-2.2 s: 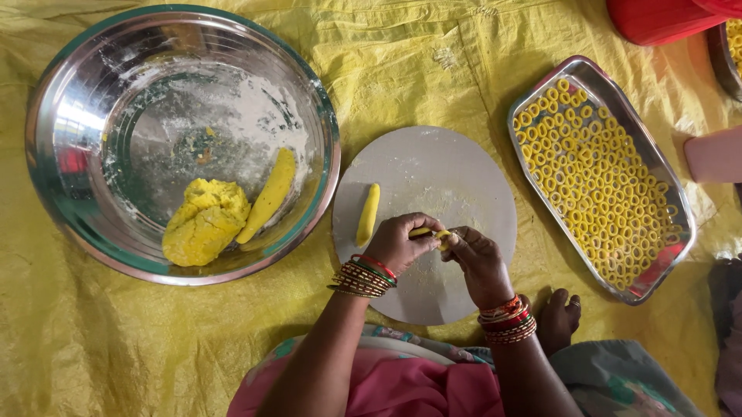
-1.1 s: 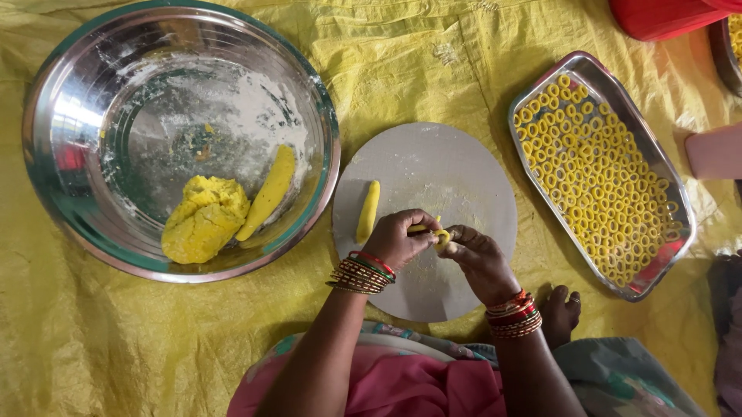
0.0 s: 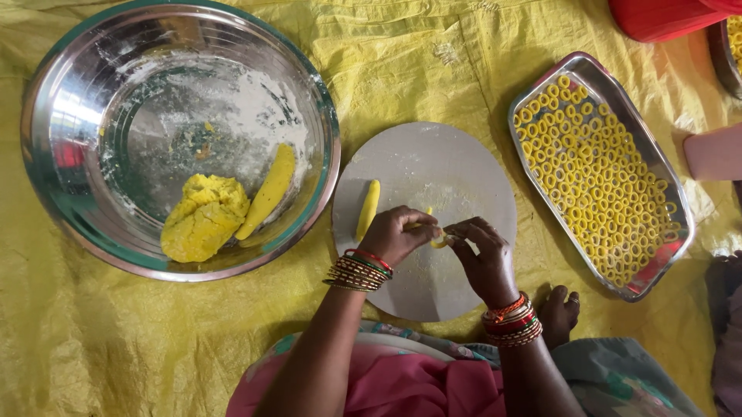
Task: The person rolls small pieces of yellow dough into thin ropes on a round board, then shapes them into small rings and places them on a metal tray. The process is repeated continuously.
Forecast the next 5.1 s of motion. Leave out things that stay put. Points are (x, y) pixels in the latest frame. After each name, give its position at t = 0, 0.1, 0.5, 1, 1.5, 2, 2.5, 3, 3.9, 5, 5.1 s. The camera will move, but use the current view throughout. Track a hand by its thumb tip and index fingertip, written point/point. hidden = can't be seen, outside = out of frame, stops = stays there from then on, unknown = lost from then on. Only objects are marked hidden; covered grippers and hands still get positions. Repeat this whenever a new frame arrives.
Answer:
left hand: (437, 233)/(431, 225) (440, 238)/(433, 230) (438, 225)/(436, 236) (437, 227)/(437, 235) (441, 243)/(438, 240) (442, 243)/(437, 232) (419, 221)/(433, 208) (418, 231)/(421, 202) (403, 199)/(392, 202) (406, 200)/(397, 199) (406, 199)/(398, 199)
right hand: (452, 239)/(451, 229) (451, 238)/(448, 226) (448, 239)/(450, 224) (448, 240)/(448, 227) (450, 240)/(446, 226) (454, 237)/(447, 225) (568, 181)/(556, 171) (430, 239)/(429, 224) (391, 270)/(408, 229) (406, 184)/(427, 149) (403, 219)/(414, 184)

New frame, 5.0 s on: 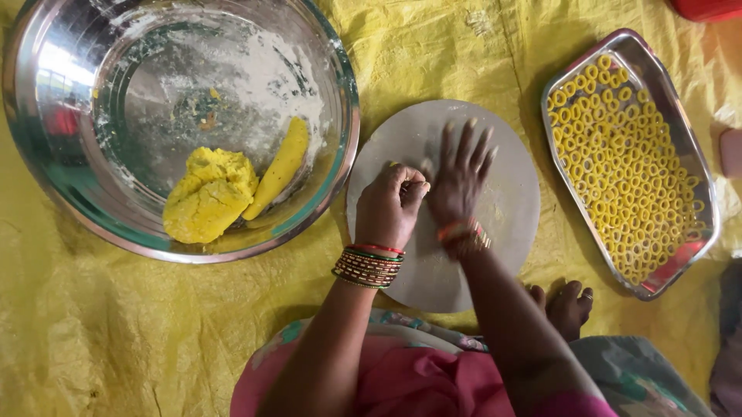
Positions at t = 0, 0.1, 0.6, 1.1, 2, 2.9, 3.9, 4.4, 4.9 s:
small yellow dough piece: hidden hidden (459, 201) (446, 213) (456, 207) (461, 222) (452, 221) (447, 213) (451, 221)
left hand: (428, 183)/(418, 181) (428, 181)/(418, 180) (436, 196)/(421, 193) (441, 221)/(444, 192) (445, 219)/(445, 212) (466, 215)/(454, 209) (460, 209)/(454, 209) (447, 197)/(450, 199) (454, 206)/(449, 200)
right hand: (424, 162)/(451, 126) (417, 201)/(433, 164) (492, 180)/(496, 168) (458, 216)/(461, 204) (459, 217)/(455, 203) (458, 227)/(449, 226) (471, 214)/(468, 207) (471, 214)/(471, 196) (458, 223)/(462, 212)

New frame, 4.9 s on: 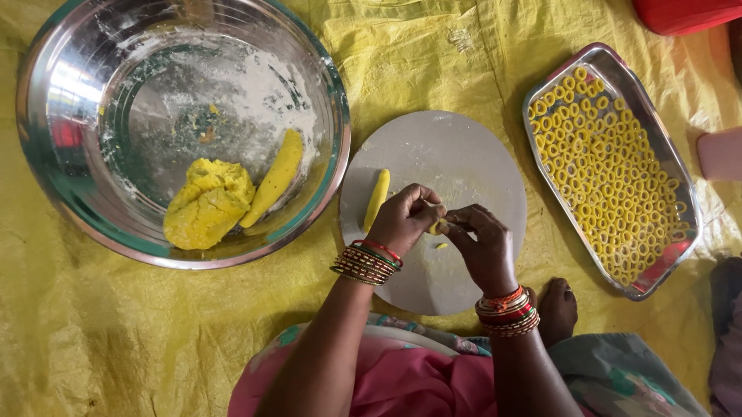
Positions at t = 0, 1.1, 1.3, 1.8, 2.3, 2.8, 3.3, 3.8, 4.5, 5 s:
small yellow dough piece: (437, 226) (442, 220) (444, 221) (441, 222) (510, 181) (573, 144) stops
yellow dough roll: (377, 199) (377, 199) (377, 199) (377, 199) (377, 199) (377, 199) (398, 223) (418, 245) (422, 277) (396, 175)
left hand: (440, 213)/(435, 207) (419, 192)/(418, 191) (417, 183)/(414, 195) (421, 197)/(419, 194) (422, 198)/(418, 199) (434, 206)/(409, 216) (390, 169)/(377, 185) (400, 178)/(398, 181) (396, 177)/(392, 177) (404, 185)/(390, 195)
right hand: (445, 228)/(448, 218) (444, 226)/(448, 216) (446, 225)/(444, 219) (443, 225)/(441, 224) (558, 182)/(549, 177) (487, 219)/(486, 210) (395, 214)/(386, 179) (434, 253)/(436, 226) (395, 300)/(400, 261) (388, 141)/(406, 107)

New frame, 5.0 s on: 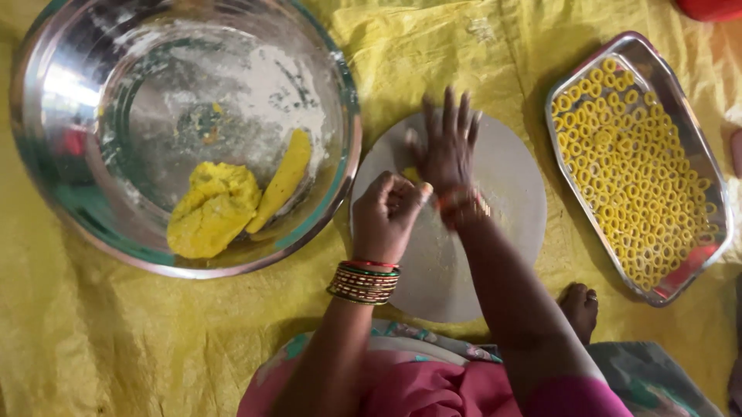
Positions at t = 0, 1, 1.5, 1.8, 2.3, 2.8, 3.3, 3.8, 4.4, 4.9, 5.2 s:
yellow dough roll: (417, 177) (449, 237) (447, 249) (445, 250) (446, 251) (448, 248) (443, 214) (435, 198) (442, 192) (437, 198) (454, 194)
left hand: (426, 189)/(411, 199) (439, 199)/(426, 200) (431, 204)/(429, 202) (421, 206)/(424, 193) (423, 204)/(420, 191) (416, 198)/(417, 187) (407, 187)/(409, 183) (417, 193)/(408, 184) (421, 192)/(408, 182) stops
right hand: (408, 136)/(428, 98) (407, 240)/(431, 201) (409, 272)/(426, 230) (402, 282)/(421, 239) (405, 271)/(423, 231) (406, 268)/(426, 226) (414, 190)/(421, 148) (446, 144)/(481, 109) (473, 149)/(509, 120) (446, 162)/(475, 124) (435, 137)/(464, 104)

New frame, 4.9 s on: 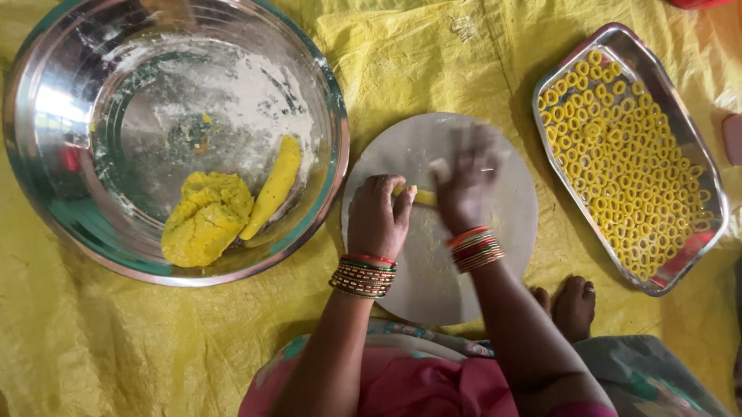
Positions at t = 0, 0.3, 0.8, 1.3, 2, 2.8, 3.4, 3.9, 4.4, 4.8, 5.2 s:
yellow dough roll: (429, 198) (446, 193) (444, 226) (443, 238) (444, 201) (442, 209) (439, 189) (441, 198) (446, 203) (451, 202) (442, 212)
left hand: (413, 189)/(400, 181) (410, 188)/(398, 181) (405, 181)/(395, 176) (398, 179)/(383, 173) (398, 180)/(382, 174) (397, 181)/(382, 175) (402, 183)/(385, 177) (405, 185)/(387, 179) (405, 187)/(388, 181) stops
right hand: (436, 163)/(463, 124) (424, 138)/(452, 105) (397, 184)/(417, 142) (371, 217)/(382, 173) (403, 139)/(435, 101) (411, 160)/(433, 112) (440, 144)/(476, 104) (441, 162)/(476, 122) (453, 185)/(482, 140) (463, 183)/(496, 145) (449, 202)/(476, 159)

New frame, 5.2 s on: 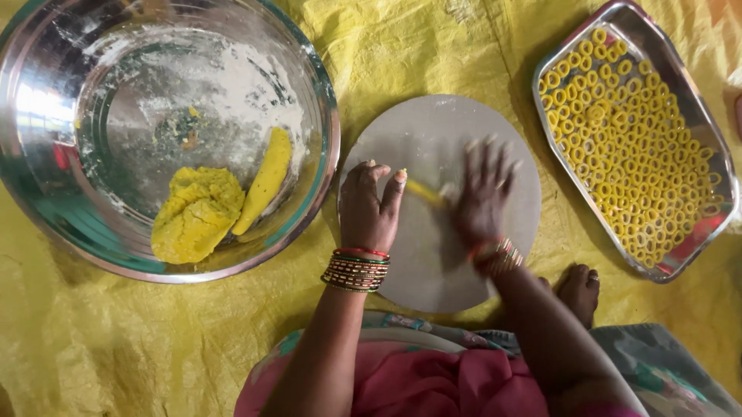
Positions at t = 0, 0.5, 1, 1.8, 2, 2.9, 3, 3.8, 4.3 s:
yellow dough roll: (438, 198) (410, 199) (421, 224) (431, 209) (430, 219) (423, 227) (423, 225) (429, 209) (426, 217)
left hand: (402, 176)/(383, 170) (406, 192)/(393, 171) (386, 212)/(388, 202) (392, 210)/(382, 203) (393, 212)/(383, 198) (390, 206)/(380, 193) (390, 206)/(380, 193) (383, 197)/(369, 186) (379, 195)/(366, 185)
right hand: (445, 187)/(473, 143) (420, 212)/(417, 195) (448, 196)/(473, 154) (461, 160)/(502, 122) (457, 184)/(493, 149) (444, 209)/(472, 170) (446, 203)/(475, 162) (456, 157)/(490, 117) (466, 200)/(496, 161)

